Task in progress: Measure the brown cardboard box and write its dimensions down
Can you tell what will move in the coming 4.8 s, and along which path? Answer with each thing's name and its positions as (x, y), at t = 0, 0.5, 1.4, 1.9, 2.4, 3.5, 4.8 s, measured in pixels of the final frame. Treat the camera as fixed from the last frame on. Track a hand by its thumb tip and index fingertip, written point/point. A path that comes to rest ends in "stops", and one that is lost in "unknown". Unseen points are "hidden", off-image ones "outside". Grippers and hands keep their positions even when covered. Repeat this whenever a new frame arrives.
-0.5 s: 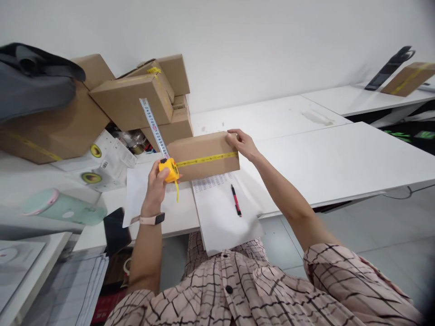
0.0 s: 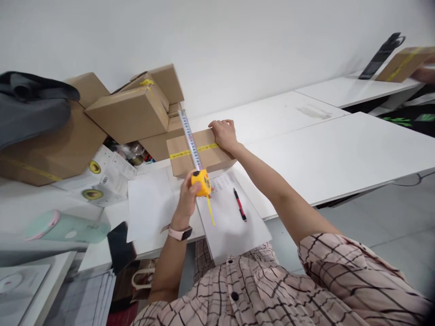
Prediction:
small brown cardboard box with yellow tape: (200, 152) (200, 153) (199, 164) stops
yellow tape measure: (200, 183) (221, 191) (220, 222) (227, 226) (194, 189) (181, 159) (181, 159)
red and black pen: (240, 205) (240, 205) (240, 205) (240, 205) (237, 205) (242, 181) (241, 179)
left hand: (200, 180)/(199, 170) (223, 189)/(221, 182) (226, 228)/(218, 209) (234, 238)/(223, 208) (205, 199)/(187, 177) (238, 211)/(234, 195) (238, 209)/(233, 195)
right hand: (216, 128)/(209, 127) (209, 133)/(202, 128) (207, 157)/(207, 148) (245, 166)/(239, 167) (232, 201)/(235, 196) (232, 180)/(233, 183) (229, 181)/(235, 184)

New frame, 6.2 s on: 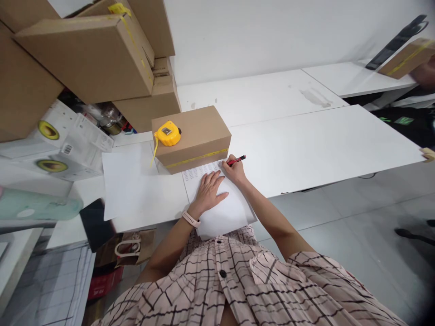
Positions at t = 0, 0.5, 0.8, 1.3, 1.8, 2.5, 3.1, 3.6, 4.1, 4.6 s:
yellow tape measure: (169, 134) (169, 134) (169, 134) (169, 134) (169, 134) (170, 134) (193, 149) (163, 143) (138, 138) (188, 186)
red and black pen: (235, 161) (235, 161) (235, 161) (235, 161) (236, 161) (228, 183) stops
right hand: (223, 162)/(229, 166) (223, 162)/(229, 166) (224, 163)/(229, 166) (224, 162)/(229, 166) (224, 162)/(229, 166) (234, 173)/(225, 170) (226, 137)/(217, 141) (221, 112)/(225, 113) (215, 120)/(222, 124) (200, 100)/(204, 105)

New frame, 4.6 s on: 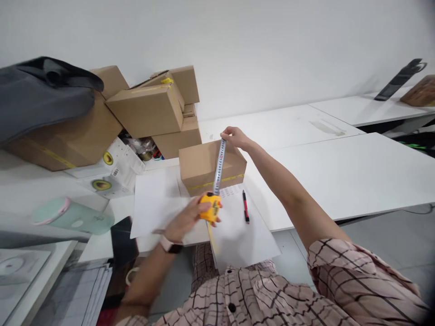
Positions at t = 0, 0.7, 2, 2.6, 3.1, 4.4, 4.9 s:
small brown cardboard box with yellow tape: (211, 167) (211, 167) (213, 161) (208, 152) (208, 153) (216, 167) (216, 167)
yellow tape measure: (210, 207) (235, 193) (178, 175) (228, 197) (232, 200) (239, 242) (207, 179)
left hand: (210, 200)/(217, 193) (240, 182)/(238, 186) (185, 173)/(179, 168) (236, 196)/(228, 187) (243, 201)/(232, 190) (248, 259)/(237, 221) (220, 191)/(206, 169)
right hand: (222, 134)/(224, 138) (210, 142)/(213, 144) (232, 137)/(234, 140) (227, 132)/(216, 123) (224, 132)/(215, 130) (276, 179)/(259, 183) (240, 201)/(243, 197)

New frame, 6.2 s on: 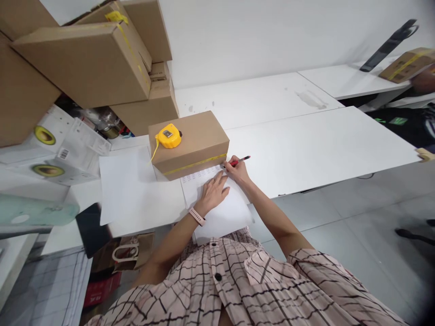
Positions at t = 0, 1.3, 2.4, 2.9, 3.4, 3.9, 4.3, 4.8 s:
red and black pen: (237, 161) (236, 162) (236, 162) (237, 162) (237, 161) (237, 162) (237, 171) (222, 171)
left hand: (228, 188)/(227, 177) (227, 188)/(227, 177) (228, 188)/(227, 178) (228, 188)/(227, 178) (228, 188)/(227, 178) (228, 188)/(227, 177) (215, 180)/(217, 174) (183, 145)/(170, 131)
right hand: (224, 162)/(231, 166) (225, 162)/(232, 167) (225, 162)/(232, 167) (225, 162)/(232, 166) (226, 162)/(233, 166) (227, 162)/(233, 166) (236, 167)/(232, 162) (243, 165)/(236, 161)

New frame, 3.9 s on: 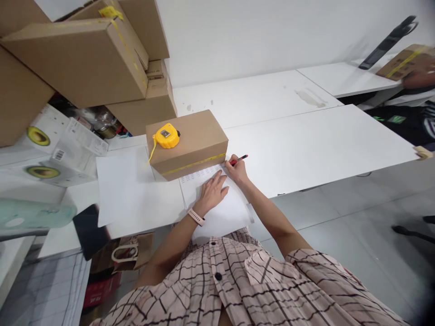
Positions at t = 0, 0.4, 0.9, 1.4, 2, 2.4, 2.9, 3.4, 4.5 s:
yellow tape measure: (167, 137) (167, 137) (168, 134) (192, 158) (130, 138) (130, 146) (130, 146) (189, 200) (200, 170)
red and black pen: (237, 161) (236, 170) (221, 170) stops
left hand: (227, 188)/(226, 177) (214, 180)/(216, 173) (181, 145)/(167, 131) (198, 164)/(191, 154) (123, 135)/(126, 134) (120, 138)/(128, 142) (122, 140)/(129, 143) (181, 201)/(188, 186) (197, 162)/(203, 163)
right hand: (226, 162)/(232, 166) (235, 166)/(231, 162) (242, 164)/(235, 160) (224, 148)/(212, 151) (220, 112)/(225, 112) (209, 123)/(214, 124) (209, 124)/(217, 130) (191, 110)/(198, 117) (182, 113)/(186, 119)

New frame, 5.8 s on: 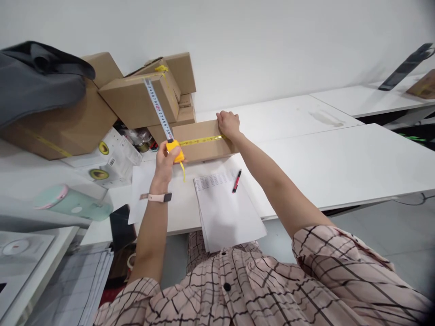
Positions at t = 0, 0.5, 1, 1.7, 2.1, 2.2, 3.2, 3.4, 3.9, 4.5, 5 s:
small brown cardboard box with yellow tape: (204, 142) (203, 141) (202, 141) (206, 156) (206, 156) (206, 156) (206, 156) (206, 156) (206, 156) (214, 148) (215, 148)
yellow tape measure: (175, 151) (216, 179) (223, 182) (209, 209) (219, 234) (219, 236) (191, 153) stops
red and black pen: (237, 181) (237, 181) (237, 181) (237, 181) (237, 181) (237, 181) (246, 176) (247, 176) (258, 184) (265, 182) (265, 183)
stack of white paper with handwritten notes: (228, 209) (228, 209) (228, 209) (228, 209) (228, 209) (228, 209) (228, 209) (228, 209) (227, 209) (236, 195) (238, 195)
left hand: (182, 148)/(177, 144) (221, 177)/(219, 172) (231, 185)/(224, 175) (217, 218)/(207, 195) (225, 248)/(221, 217) (226, 249)/(221, 216) (196, 162)/(186, 146) (195, 182)/(191, 176) (208, 200)/(195, 188) (215, 186)/(207, 176) (226, 203)/(223, 190)
right hand: (217, 111)/(218, 121) (213, 111)/(216, 118) (209, 113)/(217, 119) (217, 139)/(222, 140) (252, 149)/(239, 155) (253, 156)/(243, 168) (244, 181)/(241, 177) (248, 178)/(245, 173) (257, 182)/(252, 184) (261, 182)/(257, 182) (264, 172)/(256, 179)

